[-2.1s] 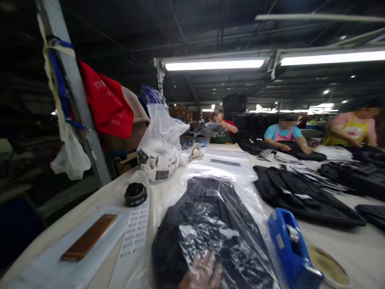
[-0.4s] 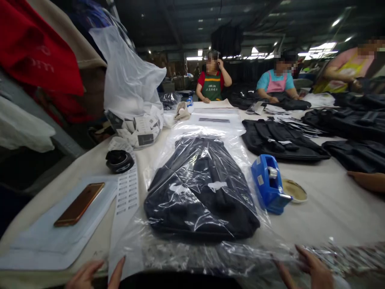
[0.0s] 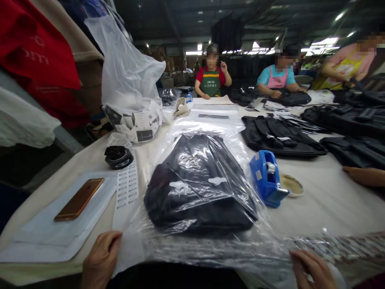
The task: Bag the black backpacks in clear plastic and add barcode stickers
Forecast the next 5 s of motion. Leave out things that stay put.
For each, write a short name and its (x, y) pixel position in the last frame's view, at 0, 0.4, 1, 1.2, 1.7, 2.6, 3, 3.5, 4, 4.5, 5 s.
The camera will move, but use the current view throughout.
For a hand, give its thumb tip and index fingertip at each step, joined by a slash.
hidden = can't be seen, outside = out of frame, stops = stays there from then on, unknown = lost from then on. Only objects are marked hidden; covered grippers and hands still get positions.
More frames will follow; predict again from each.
clear plastic bag: (200, 197) (201, 194) (200, 189) (199, 188) (201, 179) (198, 184) (197, 185) (195, 182) (195, 182) (195, 182) (195, 179)
left hand: (118, 236)/(120, 236) (160, 267)/(165, 247) (177, 254)/(181, 241) (170, 247)/(179, 242) (175, 216)/(169, 225) (215, 238)/(224, 228) stops

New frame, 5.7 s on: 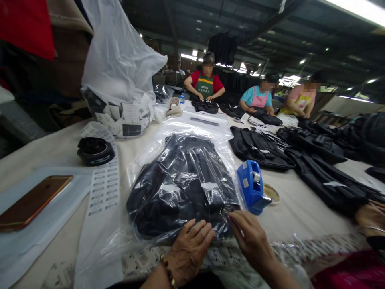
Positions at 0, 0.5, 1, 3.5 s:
black backpack: (183, 189) (191, 189) (194, 188) (186, 192)
clear plastic bag: (183, 185) (191, 185) (194, 185) (186, 188)
left hand: (209, 246)/(217, 233) (167, 241)/(175, 228) (138, 225)/(130, 236) (141, 223)/(133, 233)
right hand: (231, 221)/(228, 217) (222, 245)/(217, 230) (223, 247)/(218, 230) (171, 246)/(176, 254)

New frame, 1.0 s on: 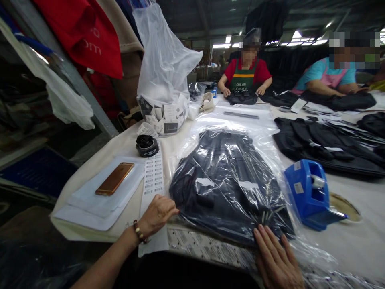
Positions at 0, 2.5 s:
black backpack: (229, 185) (221, 187)
clear plastic bag: (229, 181) (220, 183)
right hand: (263, 253)/(257, 233) (208, 234)/(213, 243)

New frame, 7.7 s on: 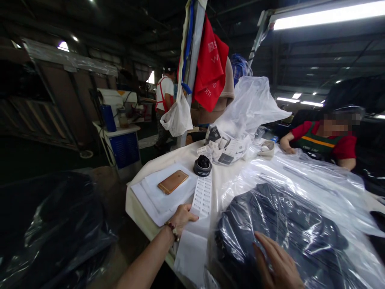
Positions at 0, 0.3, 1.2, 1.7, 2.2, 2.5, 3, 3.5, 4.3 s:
black backpack: (283, 237) (278, 228) (278, 228) (278, 228) (278, 228) (278, 228) (278, 228) (278, 228) (296, 252)
clear plastic bag: (283, 231) (279, 224) (279, 224) (279, 224) (279, 224) (279, 224) (279, 224) (279, 224) (294, 245)
strip of barcode stickers: (202, 202) (201, 197) (200, 197) (199, 197) (201, 195) (200, 195) stops
barcode sticker: hidden hidden hidden hidden hidden (192, 202) (202, 195) (225, 234) (292, 213)
left hand: (199, 220)/(200, 212) (200, 214)/(201, 206) (196, 207)/(199, 202) (193, 207)/(197, 202) (196, 207)/(200, 203) (197, 209)/(200, 206) (194, 210)/(198, 202) (225, 223)/(221, 232) (295, 209)/(286, 211)
right hand: (255, 253)/(252, 236) (202, 210)/(200, 202) (197, 208)/(198, 200) (204, 208)/(205, 201) (193, 205)/(192, 203) (194, 202)/(194, 202) (205, 196)/(206, 195) (233, 238)/(233, 232) (285, 263)/(274, 235)

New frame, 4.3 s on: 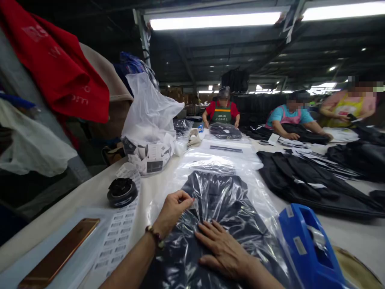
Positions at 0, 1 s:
black backpack: (214, 233) (217, 218)
clear plastic bag: (214, 225) (217, 212)
barcode sticker: (194, 203) (214, 193)
left hand: (193, 198)/(190, 203) (213, 191)/(212, 192)
right hand: (200, 261)/(193, 232) (201, 251)/(194, 238)

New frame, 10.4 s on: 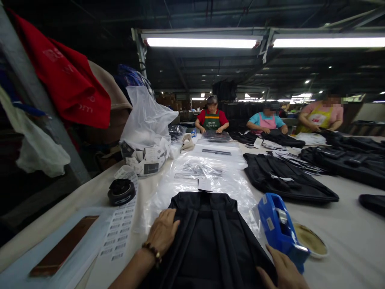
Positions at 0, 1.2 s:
black backpack with hang tag: (208, 245) (198, 213)
left hand: (176, 222)/(177, 213) (193, 216)/(192, 203)

